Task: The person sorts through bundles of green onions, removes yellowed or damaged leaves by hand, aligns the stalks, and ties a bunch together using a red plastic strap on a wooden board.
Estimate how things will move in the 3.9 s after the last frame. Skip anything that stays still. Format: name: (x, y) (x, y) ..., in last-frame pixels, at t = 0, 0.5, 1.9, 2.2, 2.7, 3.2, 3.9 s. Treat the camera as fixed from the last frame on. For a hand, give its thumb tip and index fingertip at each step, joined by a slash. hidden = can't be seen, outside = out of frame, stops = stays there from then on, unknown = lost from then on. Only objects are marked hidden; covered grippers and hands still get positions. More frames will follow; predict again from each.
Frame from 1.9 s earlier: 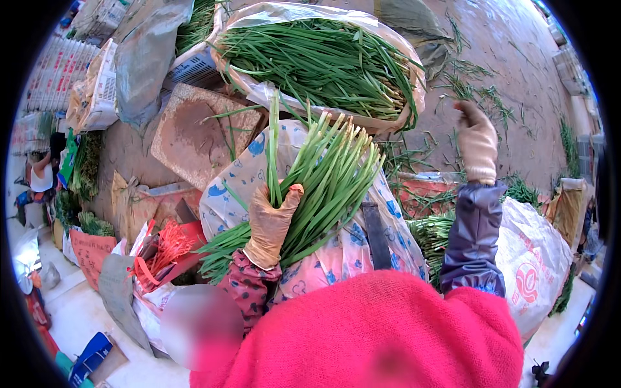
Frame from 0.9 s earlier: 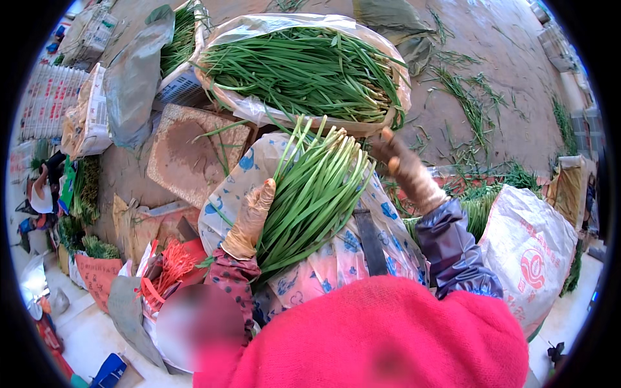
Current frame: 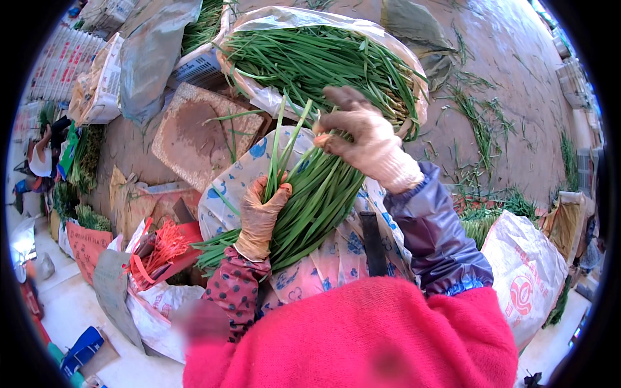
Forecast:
bunch of green onions: (306, 202) (311, 189) (364, 26) outside (144, 161) (216, 228) (157, 174)
left hand: (287, 185)/(281, 176) (280, 168)/(279, 161) (235, 194)/(175, 162) (246, 211)/(197, 173) (109, 242)/(89, 96) (131, 210)/(195, 120) (65, 184)/(61, 152)
right hand: (332, 137)/(325, 118) (401, 135)/(384, 118) unknown

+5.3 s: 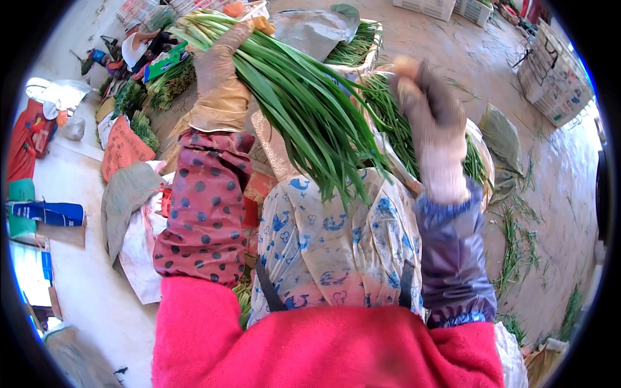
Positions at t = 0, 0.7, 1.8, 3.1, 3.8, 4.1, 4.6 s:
bunch of green onions: (286, 102) (331, 181) (340, 192) (354, 200) (346, 196) (309, 152) (262, 103)
single green onion leaf: hidden hidden hidden (388, 163) (470, 140) hidden hidden
left hand: (245, 23)/(253, 20) (314, 111)/(328, 104) (335, 129)/(352, 114) (353, 143)/(368, 121) (352, 147)/(366, 127) (281, 79)/(294, 77) (172, 55)/(183, 44)
right hand: (398, 88)/(399, 68) (360, 82)/(335, 83) (366, 247)/(379, 228) (384, 120)/(367, 124) (487, 113)/(477, 99) (476, 251)/(477, 239) (274, 210)/(279, 158)

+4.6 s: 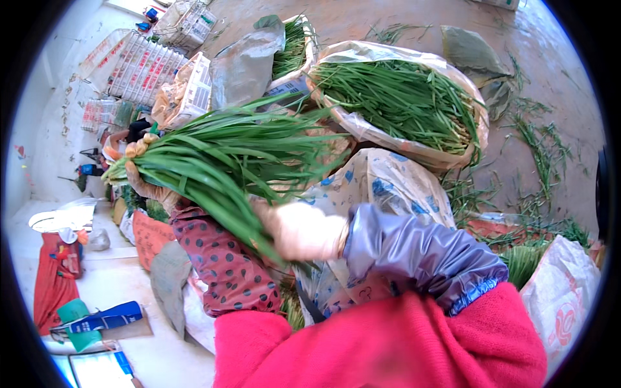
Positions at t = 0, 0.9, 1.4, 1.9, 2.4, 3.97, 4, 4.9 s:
bunch of green onions: (218, 160) (251, 237) (248, 262) (261, 259) (287, 242) (310, 180) (312, 181) (329, 207)
left hand: (128, 167)/(131, 153) (180, 302)/(171, 301) (162, 309)/(167, 307) (203, 299)/(186, 300) (252, 258)/(221, 223) (273, 147)/(304, 109) (277, 147)/(311, 110) (300, 147)/(318, 119)
right hand: (271, 243)/(255, 197) (329, 248)/(299, 220) (354, 187)/(350, 176) (314, 224)/(301, 212) (302, 131)/(289, 160) (320, 177)/(289, 178) (321, 179)/(288, 182) (303, 132)/(270, 126)

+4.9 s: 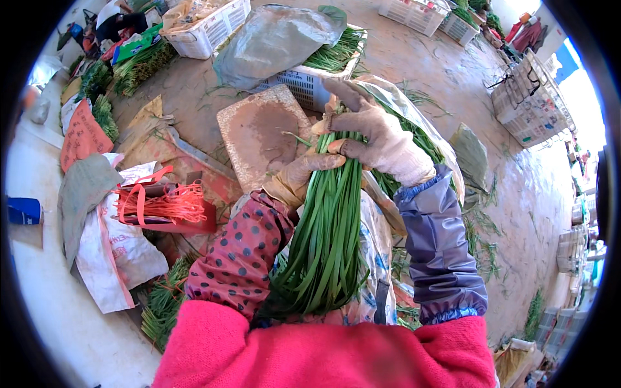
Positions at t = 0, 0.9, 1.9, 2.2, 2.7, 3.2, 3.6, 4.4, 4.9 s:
bunch of green onions: (325, 228) (325, 215) (273, 156) (259, 137) (259, 95) (326, 99) (317, 124) (339, 156) (335, 161)
left hand: (339, 159)/(358, 141) (325, 146)/(345, 144) (233, 60)/(248, 41) (222, 43)/(229, 36) (211, 34)/(215, 22) (259, 141)/(281, 119) (287, 136)/(302, 123) (232, 167)/(231, 154) (202, 178)/(197, 176)
right hand: (343, 144)/(323, 118) (323, 118)/(318, 90) (315, 136)/(302, 110) (300, 115)/(323, 56) (260, 119)/(271, 54) (311, 119)/(285, 110) (302, 140)/(283, 123) (341, 178)/(334, 160) (336, 182)/(331, 170)

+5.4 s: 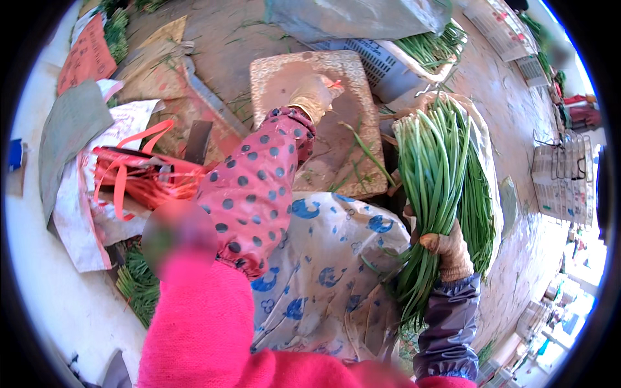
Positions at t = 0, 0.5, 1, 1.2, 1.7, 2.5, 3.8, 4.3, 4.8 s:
bunch of green onions: (429, 209) (422, 197) (423, 196) (422, 199) (425, 197) (305, 125) (330, 153) (325, 146) (325, 146)
red plastic strap: (333, 85) (308, 94) stops
worn rectangular board: (325, 126) (325, 126) (325, 126) (317, 129) (298, 126) (309, 106) stops
left hand: (342, 95)/(333, 92) (349, 139)/(357, 122) (327, 118)/(316, 99) (261, 134)/(245, 139) (249, 125)/(248, 136) (283, 151)/(269, 129) (304, 153)/(296, 131) (429, 168)/(418, 140) (435, 148)/(429, 139)
right hand: (425, 243)/(414, 209) (420, 229)/(410, 202) (420, 227)/(412, 197) (417, 228)/(410, 196) (424, 220)/(413, 193) (305, 147)/(302, 105) (446, 188)/(472, 179) (439, 175)/(462, 159) (422, 198)/(442, 175)

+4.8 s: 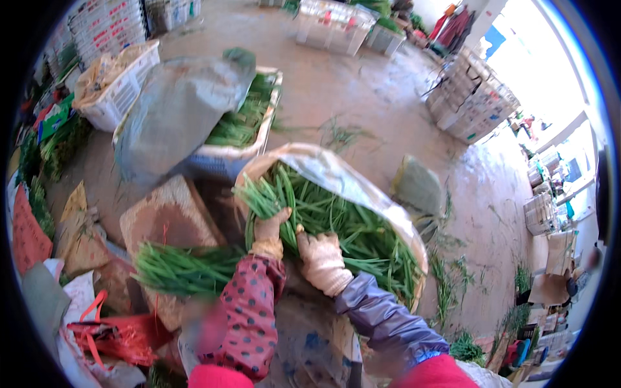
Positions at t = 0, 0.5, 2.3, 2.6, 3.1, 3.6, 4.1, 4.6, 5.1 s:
bunch of green onions: (296, 213) (296, 252) (520, 202) (399, 282) (388, 303) (480, 257) (395, 251) (411, 270) (368, 362)
left hand: (289, 208)/(283, 202) (279, 232)/(267, 213) (345, 328)/(348, 317) (393, 359)/(394, 334) (393, 285)/(397, 279) (467, 315)/(472, 276) (401, 264)/(412, 248) (393, 345)/(393, 317) (371, 349)/(390, 314)
right hand: (300, 259)/(303, 229) (281, 215)/(295, 177) (581, 221)/(598, 206) (446, 268)/(462, 254) (436, 347)/(452, 312) (467, 328)/(483, 261) (415, 302)/(435, 244) (415, 277)/(431, 246) (366, 386)/outside

